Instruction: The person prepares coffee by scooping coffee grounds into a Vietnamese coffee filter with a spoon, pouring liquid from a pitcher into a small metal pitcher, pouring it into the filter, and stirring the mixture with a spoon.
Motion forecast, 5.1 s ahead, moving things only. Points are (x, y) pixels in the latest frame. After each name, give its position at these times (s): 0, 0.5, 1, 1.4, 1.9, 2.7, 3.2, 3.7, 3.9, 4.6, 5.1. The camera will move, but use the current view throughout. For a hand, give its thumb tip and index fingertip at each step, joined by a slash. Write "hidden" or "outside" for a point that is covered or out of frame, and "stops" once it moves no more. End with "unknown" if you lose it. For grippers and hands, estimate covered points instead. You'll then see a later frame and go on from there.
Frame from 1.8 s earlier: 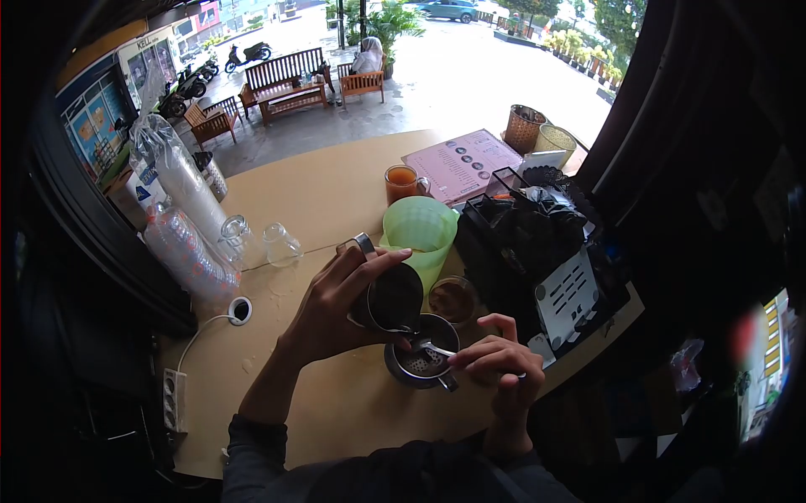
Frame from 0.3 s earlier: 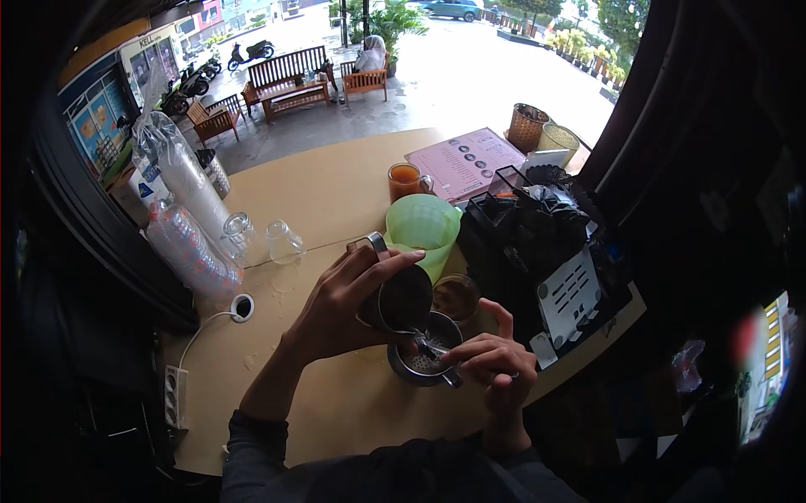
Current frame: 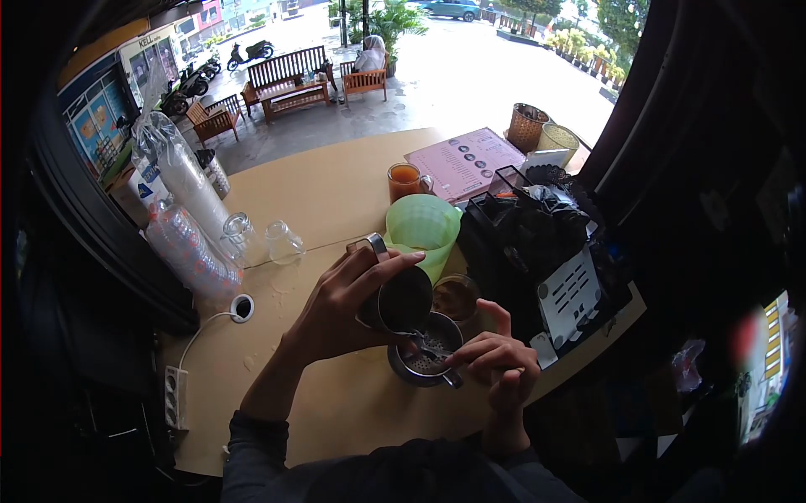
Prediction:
small metal pitcher: (395, 299) (398, 300) (403, 296) (412, 295) (419, 294) (396, 298) (396, 305) (392, 309) (394, 306) (364, 277) (356, 289)
metal spoon: (445, 357) (444, 356) (446, 352) (455, 359) (458, 358) (448, 354) (454, 346) (456, 346) (462, 350) (467, 337) (453, 342)
left hand: (413, 344)/(420, 255) (414, 344)/(425, 256) (419, 342)/(429, 251) (430, 344)/(440, 250) (433, 344)/(448, 250) (414, 343)/(423, 254) (404, 344)/(423, 262) (399, 353)/(418, 265) (401, 354)/(419, 262) (396, 319)/(363, 234) (384, 301)/(352, 267)
right hand: (522, 373)/(471, 364) (526, 367)/(474, 358) (450, 416)/(458, 379) (464, 419)/(467, 382) (469, 421)/(471, 383) (469, 409)/(462, 373) (507, 390)/(470, 366) (532, 370)/(474, 364) (538, 338)/(482, 356) (551, 373)/(495, 354) (519, 381)/(477, 359)

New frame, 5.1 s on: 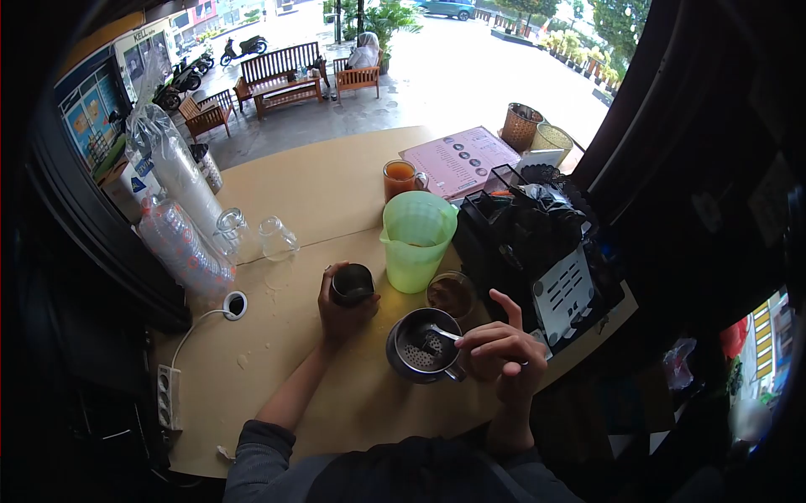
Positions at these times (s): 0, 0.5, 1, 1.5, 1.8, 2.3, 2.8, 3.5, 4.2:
metal spoon: (456, 338) (450, 348) (448, 359) (447, 362) (452, 358) (470, 353) (450, 362) (457, 367) (467, 365)
left hand: (379, 298)/(348, 264) (384, 305)/(348, 269) (363, 338)/(329, 294) (426, 376)/(436, 303) (428, 377)/(433, 309) (426, 369)/(428, 302) (430, 371)/(424, 304) (428, 371)/(423, 312) (429, 376)/(430, 322)
right hand: (522, 375)/(478, 355) (506, 386)/(470, 358) (488, 390)/(466, 365) (478, 374)/(461, 363) (472, 389)/(467, 368) (543, 392)/(496, 364) (495, 408)/(468, 372) (466, 440)/(469, 393) (529, 424)/(497, 387)

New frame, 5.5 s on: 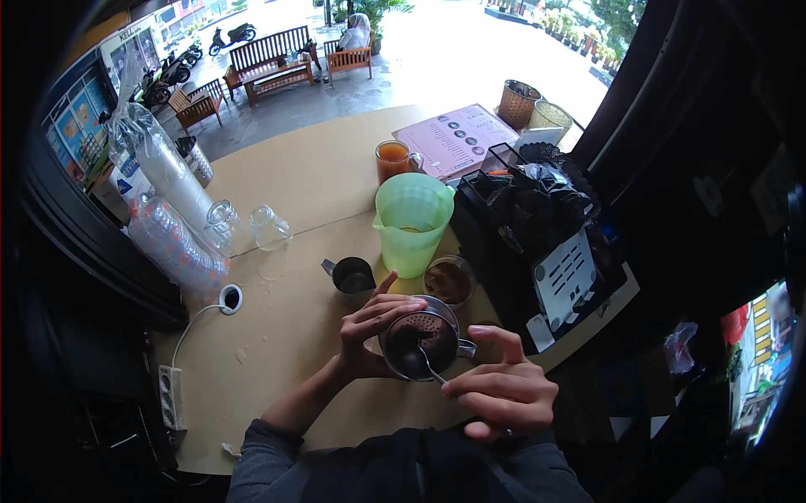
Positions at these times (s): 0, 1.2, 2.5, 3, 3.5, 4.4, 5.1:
metal spoon: (435, 373) (461, 333) (489, 288) (472, 282) (463, 279) (514, 288) (464, 344)
right hand: (450, 417)/(470, 397) (443, 331)/(467, 323) (513, 289)/(501, 288) (483, 277)/(476, 280) (475, 276)/(467, 277) (575, 294)/(552, 293) (502, 387)/(493, 360)

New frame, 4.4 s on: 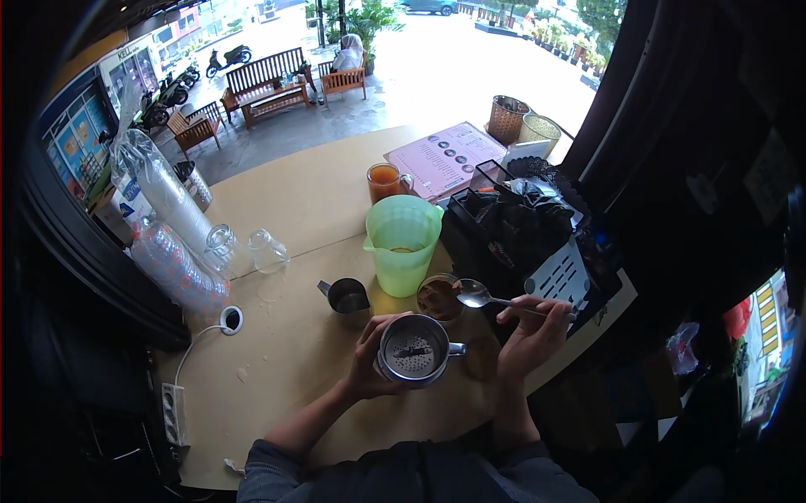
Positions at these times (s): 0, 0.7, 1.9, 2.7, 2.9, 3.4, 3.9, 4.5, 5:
small metal pitcher: (348, 299) (348, 299) (348, 299) (346, 299) (343, 296) (336, 306) (337, 305) (351, 305) (370, 308)
metal spoon: (501, 302) (447, 357) (440, 358) (446, 355) stops
left hand: (424, 384)/(405, 317) (417, 375)/(406, 316) (325, 292)/(315, 290) (369, 314)/(336, 281) (369, 314)/(332, 275) (370, 338)/(325, 262) (368, 334)/(323, 260) (298, 313)/(342, 260) (337, 336)/(356, 262)
right hand: (563, 305)/(540, 305) (485, 397)/(477, 372) (442, 392)/(450, 374) (457, 381)/(457, 368) (458, 383)/(458, 369) (462, 384)/(458, 372) stops

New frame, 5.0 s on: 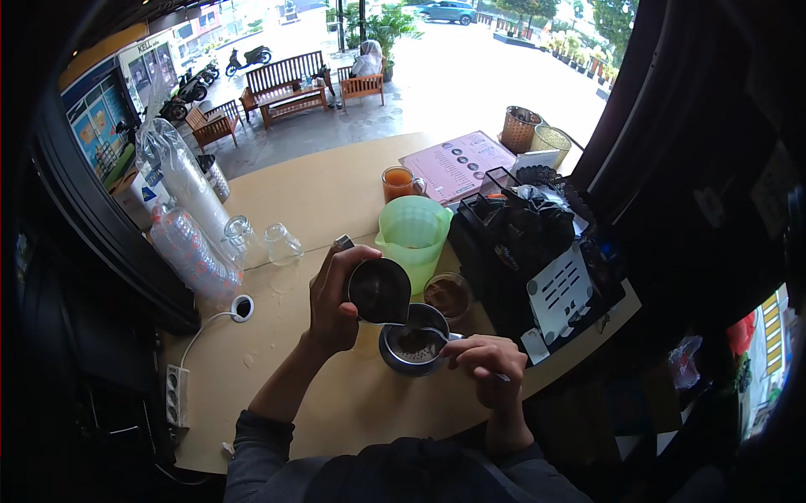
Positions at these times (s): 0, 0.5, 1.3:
small metal pitcher: (378, 290) (386, 288) (399, 284)
left hand: (346, 311)/(368, 251) (370, 309)/(377, 249) (392, 304)/(396, 244)

